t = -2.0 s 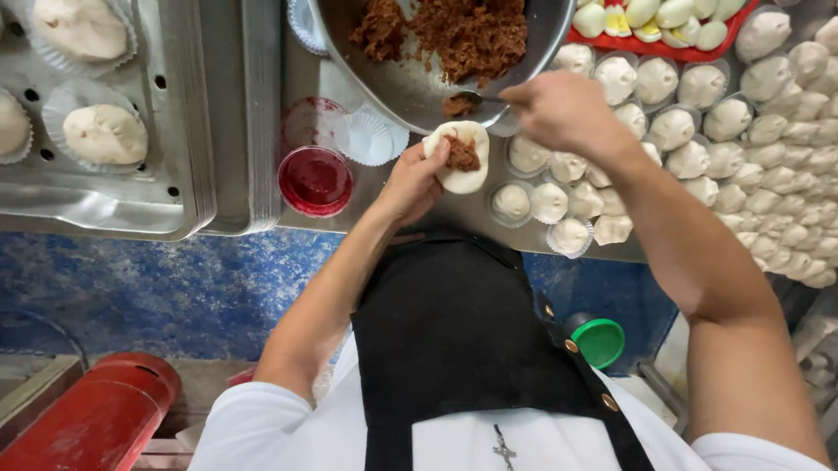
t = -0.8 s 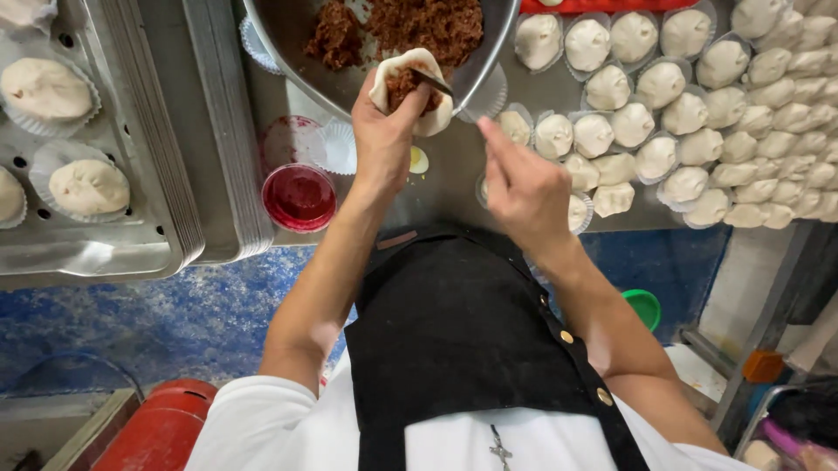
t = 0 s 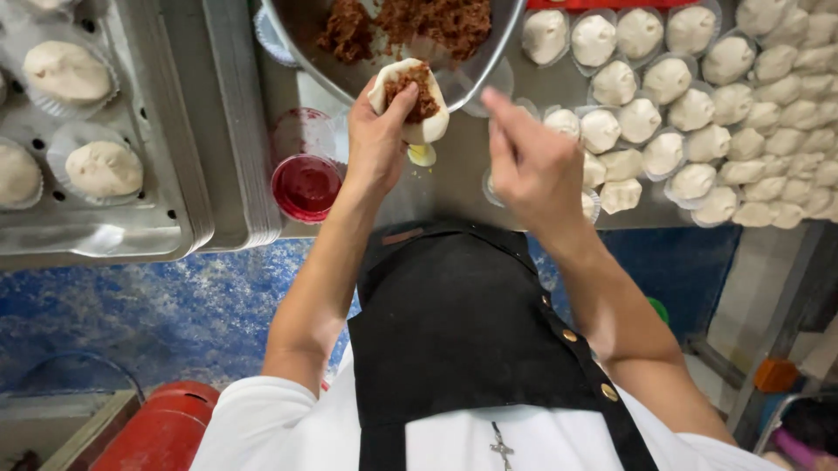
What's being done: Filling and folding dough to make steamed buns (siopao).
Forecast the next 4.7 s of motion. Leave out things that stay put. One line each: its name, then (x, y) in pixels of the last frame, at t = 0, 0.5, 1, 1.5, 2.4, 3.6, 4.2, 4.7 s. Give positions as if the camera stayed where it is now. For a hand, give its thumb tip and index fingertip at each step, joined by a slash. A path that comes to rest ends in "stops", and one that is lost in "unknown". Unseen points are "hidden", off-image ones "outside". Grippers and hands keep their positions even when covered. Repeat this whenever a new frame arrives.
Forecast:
dough wrapper folded into a bun: (411, 101) (404, 121) (392, 195) (413, 179) (422, 179) (453, 174) (468, 190) (474, 197)
metal spoon: (469, 84) hidden hidden hidden hidden (479, 119) stops
boiled egg slice: (422, 154) (422, 154) (418, 161) (423, 165) (426, 169) (455, 177) (466, 193) hidden
left hand: (412, 87)/(415, 68) (388, 111)/(398, 91) (390, 184)/(396, 174) (401, 164)/(417, 154) (424, 177)/(428, 146) (456, 185)/(454, 142) (467, 195)/(479, 164) (466, 205)/(488, 174)

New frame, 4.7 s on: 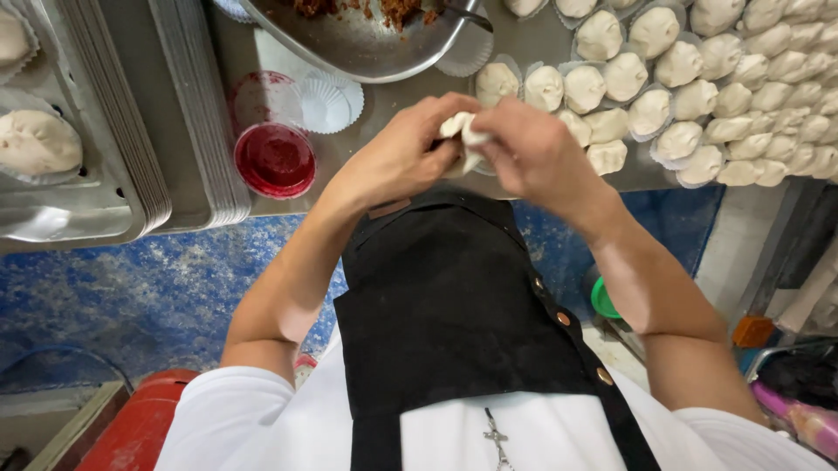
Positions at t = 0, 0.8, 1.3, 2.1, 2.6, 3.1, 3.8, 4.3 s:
dough wrapper folded into a bun: (465, 133) (462, 93) (466, 101) (468, 107) (468, 82) (477, 87) (496, 108) (474, 71)
left hand: (456, 143)/(480, 107) (451, 96)/(451, 48) (438, 91)/(458, 65) (438, 73)/(480, 72) (425, 43)/(470, 32) (451, 54)/(489, 49) (470, 91)/(504, 75) (418, 99)/(424, 86)
right hand: (474, 141)/(473, 118) (459, 116)/(475, 76) (472, 117)/(486, 83) (488, 112)/(500, 81) (498, 93)/(509, 77) (499, 95)/(513, 75) (516, 135)/(527, 95) (469, 93)/(483, 47)

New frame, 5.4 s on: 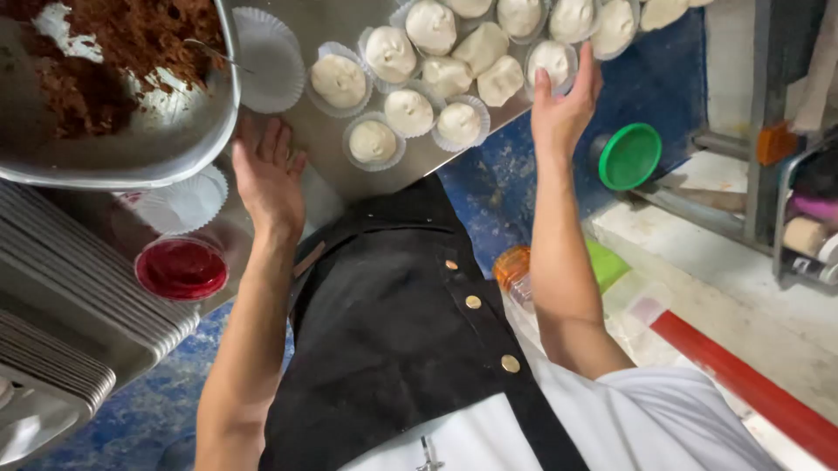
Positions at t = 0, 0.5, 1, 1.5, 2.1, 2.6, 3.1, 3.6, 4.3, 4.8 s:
dough wrapper folded into a bun: (499, 81) (490, 100) (295, 232) (220, 230) (248, 236) (228, 172) (203, 161) (108, 152) (121, 152) (119, 159)
metal spoon: (223, 58) (223, 58) (223, 58) (223, 58) (186, 69) (165, 94) (173, 113) (92, 137) (106, 156) (122, 153)
white paper bun liner: (550, 86) (542, 109) stops
left hand: (232, 145)/(246, 118) (283, 147)/(335, 121) (136, 162)/(226, 48) (67, 185)/(72, 113) (233, 253)/(250, 236) (217, 177)/(224, 162) (159, 174)/(179, 139) (59, 167)/(62, 129) (85, 162)/(76, 131) (72, 175)/(73, 135)
right hand: (538, 68)/(571, 47) (502, 98)/(512, 79) (189, 202)/(179, 85) (209, 236)/(205, 204) (194, 83)/(198, 63) (189, 105)/(182, 100) (205, 123)/(167, 114) (188, 174)/(124, 153) (198, 179)/(138, 148) (191, 167)/(137, 138)

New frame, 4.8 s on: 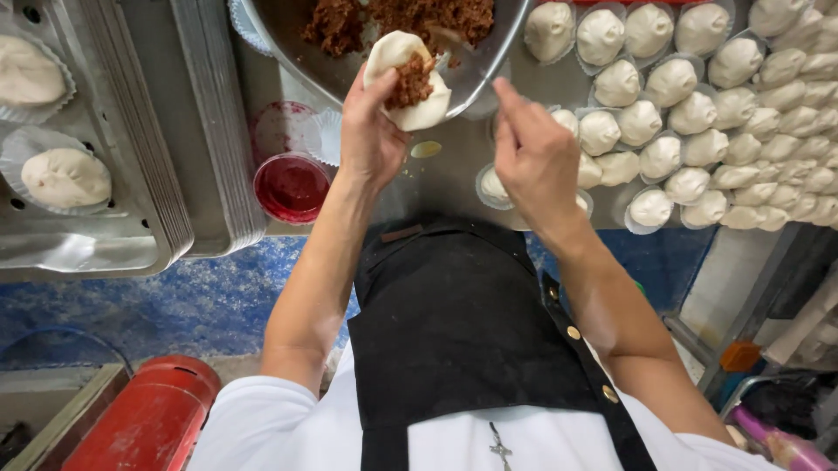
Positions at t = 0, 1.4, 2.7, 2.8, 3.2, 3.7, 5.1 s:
dough wrapper folded into a bun: (407, 81) (410, 160) (453, 163) (455, 166) (465, 182) (475, 187) (451, 190)
metal spoon: (479, 86) (436, 93) stops
boiled egg slice: (426, 149) (417, 162) (456, 190) (457, 190) (460, 198) hidden hidden
left hand: (391, 73)/(399, 45) (398, 163)/(413, 136) (461, 193)/(441, 137) (465, 196)/(452, 142) (471, 206)/(469, 152) (472, 192)/(482, 148) (404, 224)/(452, 151)
right hand: (500, 123)/(494, 82) (436, 156)/(437, 143) (497, 176)/(496, 158) (501, 185)/(492, 157) (497, 202)/(507, 163) (488, 197)/(502, 181) (477, 202)/(478, 180)

